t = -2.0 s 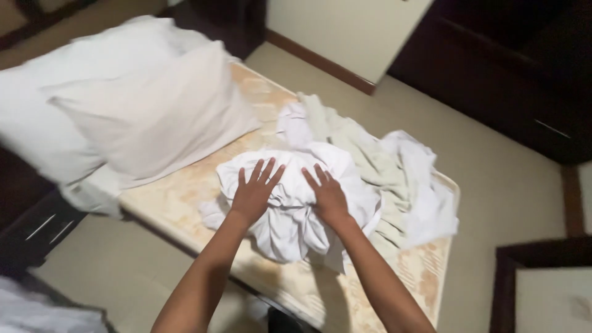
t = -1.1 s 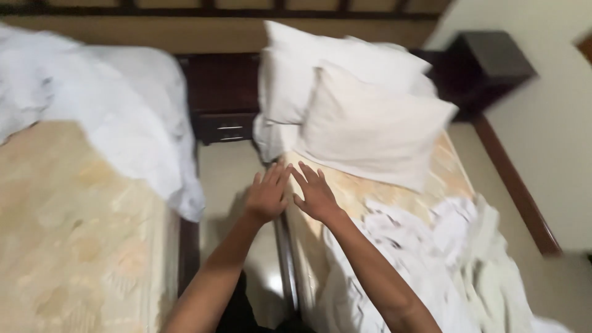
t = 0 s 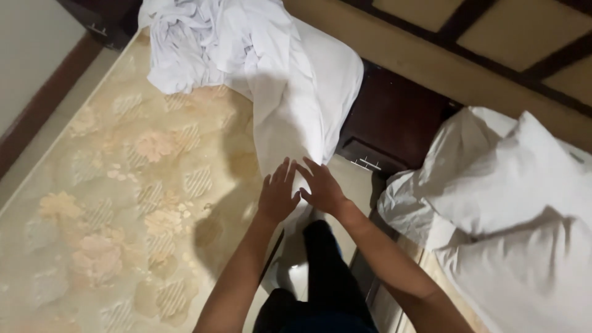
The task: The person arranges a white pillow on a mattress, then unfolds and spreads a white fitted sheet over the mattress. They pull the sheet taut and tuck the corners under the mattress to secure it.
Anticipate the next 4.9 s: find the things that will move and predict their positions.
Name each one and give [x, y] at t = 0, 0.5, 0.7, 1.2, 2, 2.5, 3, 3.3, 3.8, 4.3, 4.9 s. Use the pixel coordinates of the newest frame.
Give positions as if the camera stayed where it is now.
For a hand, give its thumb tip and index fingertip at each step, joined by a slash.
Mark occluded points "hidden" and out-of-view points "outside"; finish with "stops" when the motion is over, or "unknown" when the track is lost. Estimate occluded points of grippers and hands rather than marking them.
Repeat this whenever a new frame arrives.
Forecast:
white bed sheet: [268, 65] [268, 65] [268, 65] [268, 65] [259, 82] [249, 59] [250, 58] [247, 61] [223, 97] [216, 118] [216, 118]
left hand: [299, 193]/[292, 161] [282, 183]/[262, 166] [277, 186]/[256, 173] [287, 168]/[269, 156] [275, 170]/[273, 170] [281, 179]/[279, 175] [278, 145]/[259, 145] [266, 157]/[262, 159] [245, 249]/[243, 255] [255, 216]/[237, 214] [262, 190]/[251, 183]
right hand: [300, 190]/[298, 163] [319, 172]/[312, 152] [319, 162]/[313, 141] [303, 144]/[306, 135] [283, 135]/[278, 119] [259, 108]/[264, 108] [291, 174]/[286, 172] [294, 166]/[289, 165] [262, 174]/[248, 165] [263, 171]/[248, 158] [274, 153]/[262, 138]

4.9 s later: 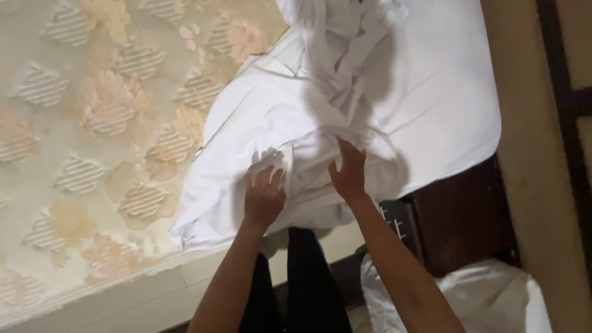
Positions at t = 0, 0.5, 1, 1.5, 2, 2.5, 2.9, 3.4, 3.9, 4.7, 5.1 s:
white bed sheet: [342, 116] [368, 106] [438, 112] hidden hidden hidden hidden hidden hidden hidden hidden
left hand: [281, 189]/[279, 171] [283, 176]/[282, 157] [290, 208]/[309, 188] [231, 263]/[237, 245] outside outside outside outside outside outside outside
right hand: [332, 162]/[339, 137] [326, 139]/[326, 121] [315, 235]/[315, 228] [307, 252]/[302, 242] [181, 277]/[139, 250] [143, 249]/[116, 236] outside [50, 181]/[5, 153] outside outside outside

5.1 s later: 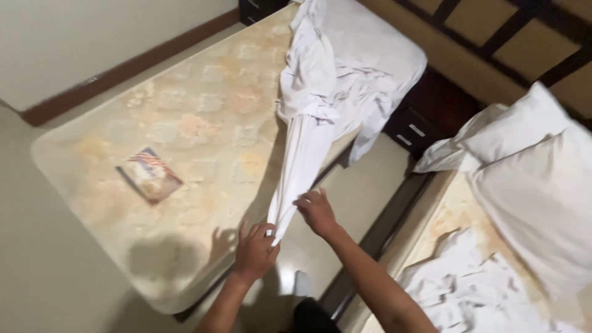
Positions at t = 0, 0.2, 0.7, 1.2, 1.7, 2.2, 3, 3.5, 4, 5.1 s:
white bed sheet: [333, 88] [324, 96] [308, 119] [313, 108] [316, 99] [304, 103] [263, 117] [264, 124] [261, 128] [248, 135]
left hand: [276, 244]/[275, 244] [242, 268]/[239, 266] [245, 246]/[245, 243] [248, 259]/[241, 259] [246, 260]/[243, 260] [244, 268]/[236, 262] [123, 313]/[124, 312] [134, 278]/[141, 276] [164, 281]/[156, 265] [114, 323]/[111, 328]
right hand: [298, 209]/[293, 202] [277, 229]/[272, 228] [245, 286]/[240, 289] [254, 283]/[245, 283] [259, 280]/[255, 282] [250, 281]/[245, 281] [179, 274]/[168, 259] [155, 321]/[142, 319] outside [134, 286]/[157, 289]

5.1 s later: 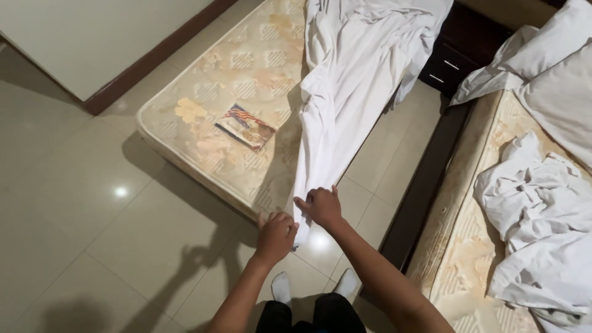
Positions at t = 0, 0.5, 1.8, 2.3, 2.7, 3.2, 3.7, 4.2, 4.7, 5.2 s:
white bed sheet: [352, 74] [357, 79] [290, 149] [280, 179] [283, 164] [291, 145] [306, 119] [326, 124] [330, 135] [333, 134]
left hand: [296, 225]/[292, 230] [305, 200]/[301, 204] [272, 259]/[264, 242] [301, 231]/[295, 218] [293, 217]/[293, 213] [295, 218]/[296, 214] [267, 224]/[263, 226] [250, 247]/[248, 247] [338, 238]/[334, 233] [310, 228]/[309, 221]
right hand: [296, 201]/[310, 204] [319, 218]/[317, 219] [318, 241]/[316, 235] [332, 228]/[330, 223] [327, 223]/[325, 218] [329, 224]/[327, 219] [314, 189]/[322, 163] [328, 204]/[329, 202] [359, 224]/[360, 224] [344, 220]/[346, 221]

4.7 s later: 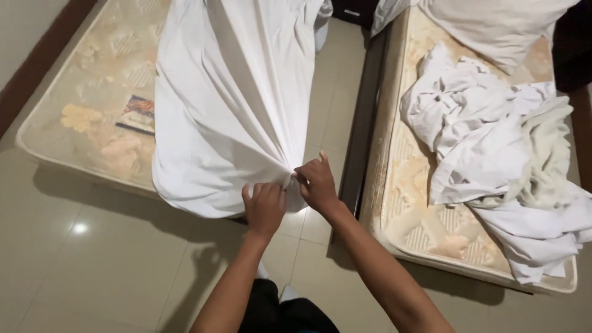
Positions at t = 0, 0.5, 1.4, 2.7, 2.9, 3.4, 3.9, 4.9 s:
white bed sheet: [236, 97] [237, 96] [201, 108] [219, 126] [217, 117] [164, 110] [179, 173] outside
left hand: [284, 193]/[279, 190] [250, 191]/[248, 186] [193, 196]/[190, 195] [218, 196]/[217, 196] [229, 197]/[230, 195] [194, 239]/[194, 239] [209, 320]/[199, 301] outside
right hand: [297, 175]/[298, 174] [282, 175]/[284, 175] [257, 203]/[253, 196] [259, 212]/[257, 207] [252, 208]/[251, 195] [228, 196]/[219, 186] [261, 278]/[264, 276] outside

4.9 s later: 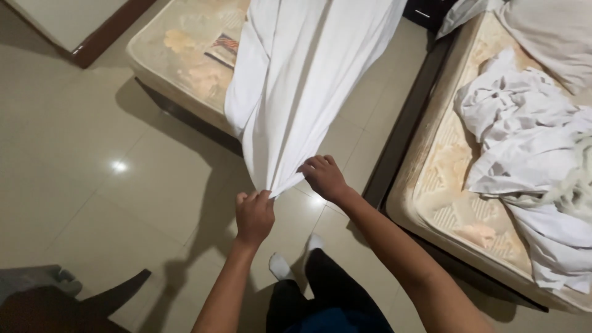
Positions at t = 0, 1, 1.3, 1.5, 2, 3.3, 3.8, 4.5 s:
white bed sheet: [301, 69] [352, 94] [375, 97] [311, 73] [311, 73] [311, 73] [311, 73] [316, 102]
left hand: [271, 198]/[271, 195] [345, 237]/[343, 231] [386, 222]/[383, 218] [389, 219]/[387, 211] [370, 172]/[372, 160] [246, 97]/[248, 87] [243, 94]/[237, 89] [234, 100]/[236, 99]
right hand: [307, 174]/[301, 170] [372, 234]/[373, 229] [383, 225]/[384, 218] [389, 214]/[389, 209] [375, 175]/[373, 168] [250, 100]/[251, 89] [257, 105]/[260, 96] [262, 111]/[265, 109]

